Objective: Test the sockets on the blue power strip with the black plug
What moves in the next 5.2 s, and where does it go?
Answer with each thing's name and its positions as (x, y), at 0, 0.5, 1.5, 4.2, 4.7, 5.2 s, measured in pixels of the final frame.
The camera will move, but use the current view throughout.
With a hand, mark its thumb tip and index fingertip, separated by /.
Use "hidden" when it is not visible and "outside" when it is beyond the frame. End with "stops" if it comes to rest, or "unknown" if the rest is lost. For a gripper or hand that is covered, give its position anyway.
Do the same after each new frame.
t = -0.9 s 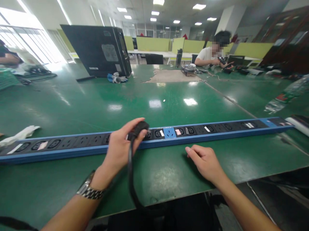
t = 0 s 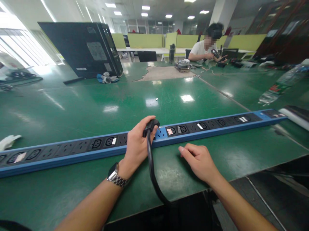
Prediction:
black plug with cable: (153, 125) (161, 131) (162, 131) (197, 125) (195, 126) (199, 126)
left hand: (157, 129)/(157, 119) (159, 135)/(165, 126) (159, 143)/(154, 125) unknown
right hand: (180, 148)/(184, 160) (180, 149)/(184, 161) (179, 112)/(183, 128) (201, 124)/(206, 138) stops

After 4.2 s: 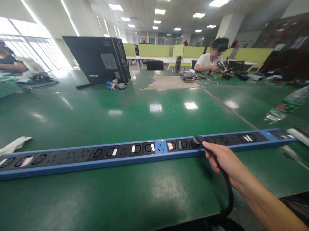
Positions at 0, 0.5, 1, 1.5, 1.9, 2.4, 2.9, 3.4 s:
right hand: (202, 141)/(206, 156) (200, 140)/(204, 154) (201, 142)/(205, 156) (198, 146)/(200, 160) (196, 144)/(194, 153) (196, 140)/(194, 150) (196, 140)/(193, 154) (201, 143)/(195, 155)

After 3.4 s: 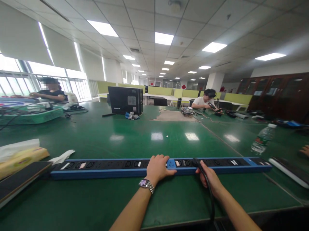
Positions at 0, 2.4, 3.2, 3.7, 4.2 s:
black plug with cable: (196, 162) hidden (226, 160) (219, 147) (148, 162)

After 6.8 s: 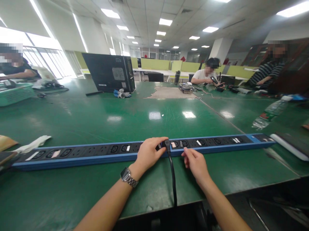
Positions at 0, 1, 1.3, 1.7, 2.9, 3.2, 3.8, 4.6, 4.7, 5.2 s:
black plug with cable: (167, 143) (198, 140) (197, 141) (196, 140) (223, 126) (152, 144) (134, 142) (141, 137) (158, 139) (166, 144)
left hand: (164, 147)/(168, 139) (169, 155)/(167, 140) (169, 155)/(167, 139) (169, 155)/(167, 140) (173, 152)/(168, 131) (155, 146)/(157, 136) (132, 147)/(133, 138) (141, 143)/(140, 135) (157, 144)/(158, 137) (170, 144)/(170, 140)
right hand: (184, 147)/(182, 157) (200, 138)/(202, 147) (199, 139)/(200, 148) (200, 137)/(199, 145) (224, 127)/(221, 136) (180, 149)/(175, 143) (192, 160)/(191, 166) (190, 161)/(190, 168) (190, 160)/(190, 168) (187, 160)/(189, 168)

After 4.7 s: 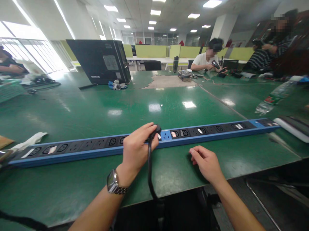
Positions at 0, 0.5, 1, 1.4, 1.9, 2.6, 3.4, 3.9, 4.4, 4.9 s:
black plug with cable: (156, 131) (166, 135) (170, 137) (167, 132) (200, 128) (196, 131) (230, 125) (230, 127) (178, 146) (129, 137)
left hand: (156, 136)/(156, 129) (169, 135)/(169, 131) (165, 139)/(171, 133) (165, 145)/(164, 131) (168, 146)/(164, 130) (168, 146)/(165, 131) (167, 145)/(164, 130) (167, 145)/(164, 130) (173, 142)/(179, 127) (134, 141)/(132, 135)
right hand: (191, 150)/(191, 157) (188, 150)/(189, 158) (188, 149)/(190, 157) (171, 124)/(168, 137) (202, 125)/(205, 134) (198, 131)/(201, 141) (232, 122)/(242, 132) (231, 125)/(239, 134) (182, 152)/(180, 153) (193, 147)/(194, 154)

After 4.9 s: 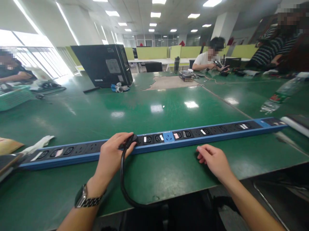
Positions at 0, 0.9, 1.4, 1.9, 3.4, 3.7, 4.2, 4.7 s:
black plug with cable: (132, 139) (166, 134) (170, 126) (200, 130) (238, 124) (236, 125) (231, 124) (235, 123)
left hand: (136, 143)/(135, 136) (165, 137)/(168, 132) (166, 145)/(163, 132) stops
right hand: (196, 148)/(197, 155) (198, 150)/(199, 160) (170, 121)/(168, 137) (202, 129)/(207, 138) (242, 122)/(243, 132) (239, 121)/(244, 133) (232, 120)/(237, 129) (239, 121)/(246, 129)

